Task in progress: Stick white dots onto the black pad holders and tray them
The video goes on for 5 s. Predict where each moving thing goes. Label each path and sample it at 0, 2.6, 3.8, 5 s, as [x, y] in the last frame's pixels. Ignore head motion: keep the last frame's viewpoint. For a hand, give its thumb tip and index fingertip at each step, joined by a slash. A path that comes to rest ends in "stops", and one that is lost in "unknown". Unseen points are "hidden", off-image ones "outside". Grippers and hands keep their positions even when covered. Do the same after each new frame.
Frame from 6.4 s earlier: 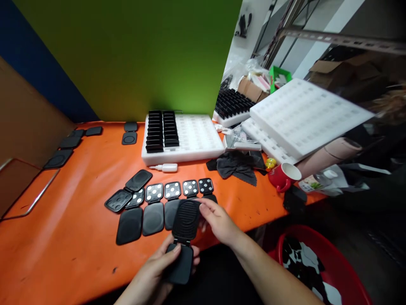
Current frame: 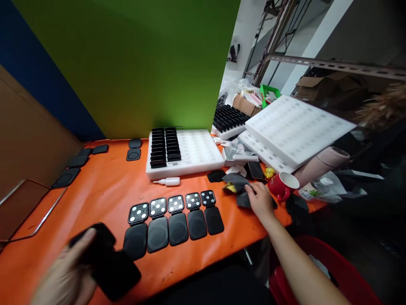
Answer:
black hinged pad holder with dots: [107, 258] hidden [198, 242] [196, 236]
small white glue bottle: [169, 181] [169, 181] [234, 197] [225, 182]

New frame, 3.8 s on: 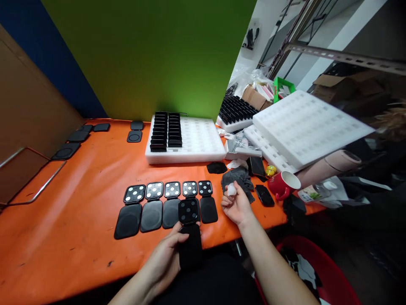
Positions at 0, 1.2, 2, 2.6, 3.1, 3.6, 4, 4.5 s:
black hinged pad holder with dots: [190, 229] [189, 223] [184, 221] [183, 227] [190, 231] [192, 238] [190, 240] [189, 229]
small white glue bottle: [231, 190] [224, 174] [194, 164] stops
small silver metal rod: hidden hidden hidden hidden hidden [206, 231] [195, 226] [194, 234]
left hand: [190, 235]/[195, 218] [188, 226]/[192, 214] [184, 226]/[179, 215] [190, 231]/[188, 214] [192, 245]/[191, 218] [196, 260]/[200, 231] [194, 259]/[200, 231] [190, 252]/[197, 234]
right hand: [233, 182]/[230, 190] [228, 169]/[225, 174] [196, 165]/[191, 165] [248, 235]/[248, 243] [236, 240]/[237, 251] [207, 236]/[203, 240] [193, 231]/[196, 234] [183, 235]/[191, 238]

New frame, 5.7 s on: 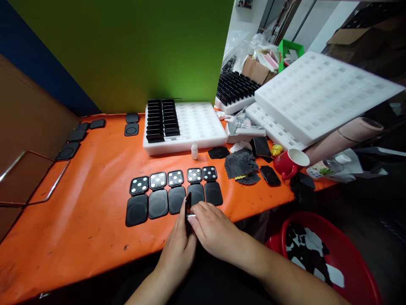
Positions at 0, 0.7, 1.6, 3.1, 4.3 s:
black hinged pad holder with dots: [188, 213] [183, 210] [188, 219] [188, 210] [175, 223]
small silver metal rod: [191, 216] [188, 218] [193, 208] [191, 221] [186, 212]
left hand: [194, 226]/[186, 201] [194, 227]/[187, 204] [194, 236]/[188, 208] [196, 230]/[199, 217] [181, 220]/[186, 210]
right hand: [193, 219]/[193, 222] [186, 224]/[191, 224] [193, 207]/[190, 215] [185, 224]/[190, 226] [190, 209]/[186, 223]

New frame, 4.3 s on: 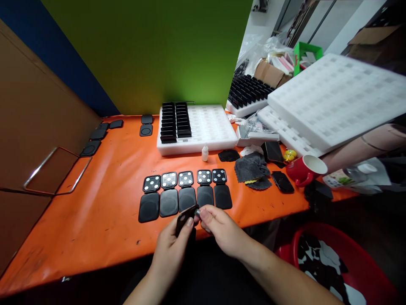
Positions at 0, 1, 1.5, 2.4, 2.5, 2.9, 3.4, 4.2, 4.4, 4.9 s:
black hinged pad holder with dots: [187, 223] [182, 226] [198, 239] [193, 230] [198, 231] [211, 240] [200, 214] [242, 189] [236, 176] [235, 184]
small silver metal rod: [198, 213] [208, 227] [209, 233] [202, 220] [209, 223] [233, 231] [255, 238] hidden hidden hidden
left hand: [193, 220]/[196, 211] [186, 220]/[188, 225] [196, 246]/[207, 229] [196, 235]/[201, 215] [198, 240]/[205, 218] [207, 247]/[216, 224] [207, 206]/[203, 207] [231, 190]/[230, 179] [232, 203]/[231, 184] [229, 202]/[225, 183]
right hand: [202, 210]/[198, 223] [209, 216]/[204, 235] [205, 221]/[205, 234] [204, 219]/[204, 234] [206, 218]/[207, 233] [215, 217]/[217, 233] [254, 234]/[250, 239] [243, 184]/[238, 189] [241, 169]/[240, 177] [237, 181]/[239, 184]

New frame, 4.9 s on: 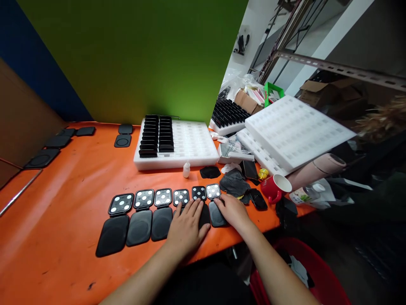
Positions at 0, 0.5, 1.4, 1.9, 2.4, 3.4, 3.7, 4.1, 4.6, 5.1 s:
small white glue bottle: [187, 169] [186, 172] [225, 183] [225, 182] [225, 182] [228, 185] [215, 185] [211, 184] [209, 180] [196, 185]
left hand: [208, 224]/[205, 203] [220, 235]/[219, 209] [219, 237]/[220, 214] unknown
right hand: [217, 200]/[219, 203] [201, 168]/[193, 171] [224, 175]/[222, 178] [224, 176]/[222, 179] [224, 176]/[222, 179] [226, 178]/[224, 183] [216, 178]/[213, 183] [207, 179]/[205, 184] [205, 174]/[204, 178] [190, 181]/[190, 184]

